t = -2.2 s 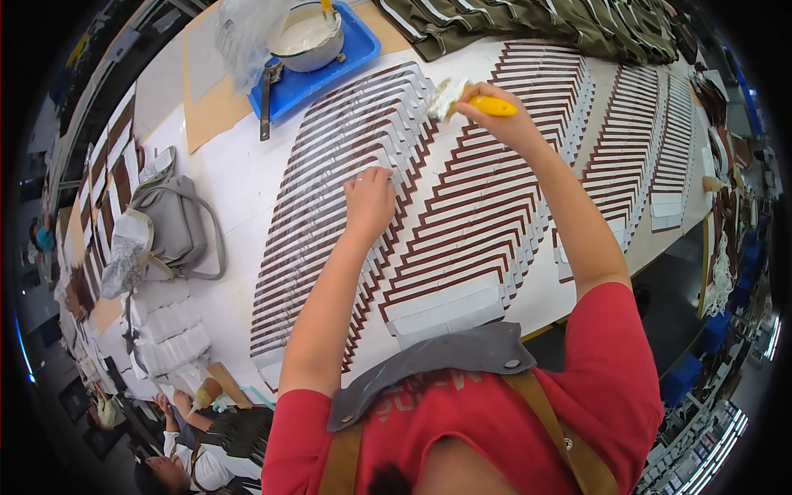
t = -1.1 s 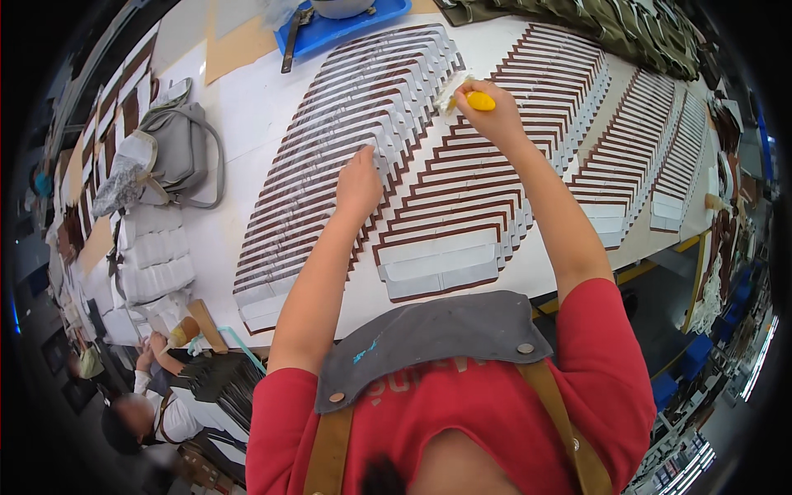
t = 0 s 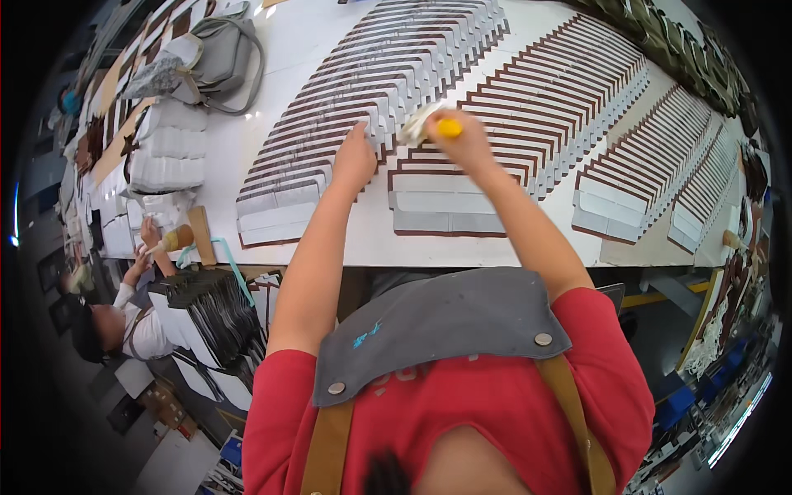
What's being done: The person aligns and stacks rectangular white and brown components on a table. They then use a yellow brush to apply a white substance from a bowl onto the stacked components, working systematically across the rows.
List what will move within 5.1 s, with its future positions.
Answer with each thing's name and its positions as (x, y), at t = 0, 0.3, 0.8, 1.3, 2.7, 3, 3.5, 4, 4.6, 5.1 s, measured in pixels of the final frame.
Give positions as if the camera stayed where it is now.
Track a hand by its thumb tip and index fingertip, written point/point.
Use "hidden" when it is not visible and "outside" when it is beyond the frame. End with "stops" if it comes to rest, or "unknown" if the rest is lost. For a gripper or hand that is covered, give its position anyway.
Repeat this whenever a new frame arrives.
yellow-handled glue brush: (431, 126) (423, 137) (425, 133) (486, 135) (438, 85) (438, 85) (452, 85) (400, 146) (409, 146) (376, 172)
left hand: (366, 141)/(363, 124) (337, 167)/(334, 150) (336, 190)/(331, 170) (359, 141)/(363, 120) (393, 105)/(390, 80) unknown
right hand: (429, 123)/(433, 119) (419, 134)/(422, 133) (423, 128)/(426, 126) (489, 130)/(489, 129) (432, 99)/(434, 91) (434, 99)/(435, 90) (441, 97)/(448, 86) (400, 141)/(404, 137) (399, 144)/(405, 143) (369, 170)/(377, 171)

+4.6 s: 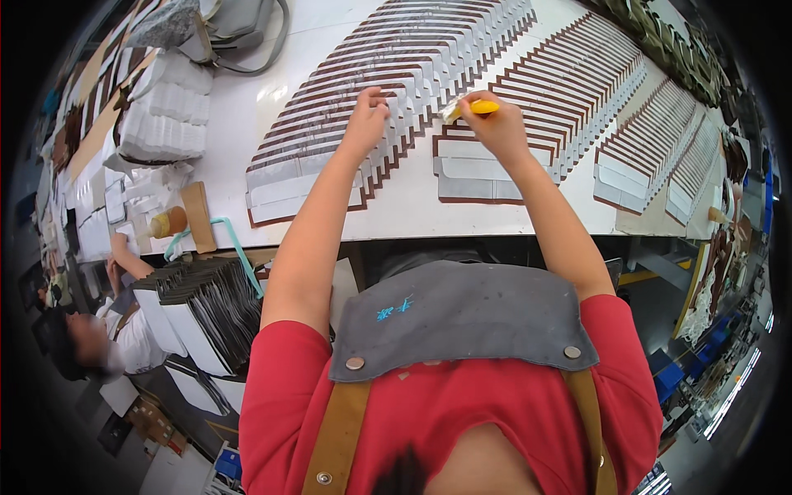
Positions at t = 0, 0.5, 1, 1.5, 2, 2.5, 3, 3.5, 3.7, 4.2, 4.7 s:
yellow-handled glue brush: (468, 109) (433, 132) (412, 159) (378, 206) (577, 117) outside outside outside outside outside hidden
left hand: (382, 107)/(377, 92) (342, 170)/(341, 153) (336, 168)/(337, 154) (339, 168)/(340, 154) (355, 183)/(351, 164) (386, 223)/(387, 221) (399, 247)/(397, 241) (406, 245)/(403, 248) (408, 248)/(407, 250) (401, 251)/(394, 265) (410, 286)/(408, 282)
right hand: (458, 107)/(461, 107) (426, 129)/(430, 132) (404, 161)/(408, 156) (379, 197)/(384, 192) (578, 112)/(578, 110) outside outside (398, 10)/(395, 9) (399, 11)/(398, 10) (449, 61)/(455, 57) (442, 214)/(417, 239)

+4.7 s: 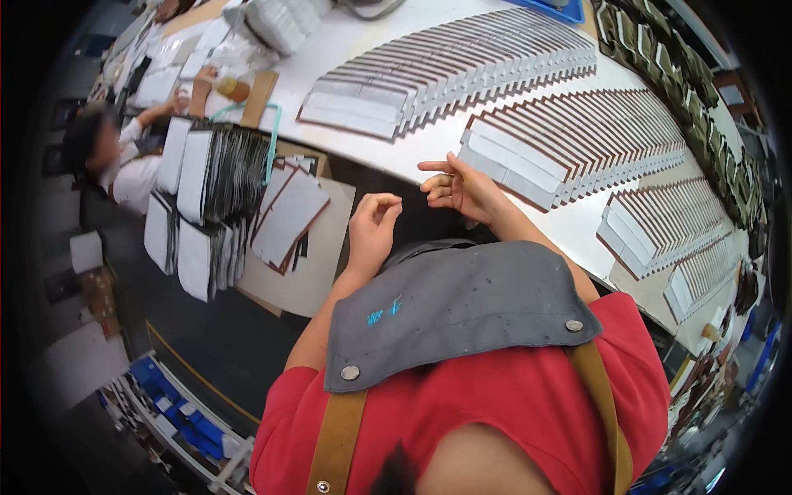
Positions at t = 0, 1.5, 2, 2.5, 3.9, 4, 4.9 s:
left hand: (397, 204)/(396, 201) (377, 274)/(380, 260) (369, 263)/(373, 272) (434, 294)/(442, 279) (512, 245)/(511, 239) (514, 245)/(514, 235) (502, 187)/(497, 168)
right hand: (451, 156)/(422, 169) (394, 239)/(400, 248) (403, 252)/(398, 249) (404, 285)/(383, 263) (546, 140)/(542, 138) (536, 130)/(532, 128) (544, 191)/(542, 195)

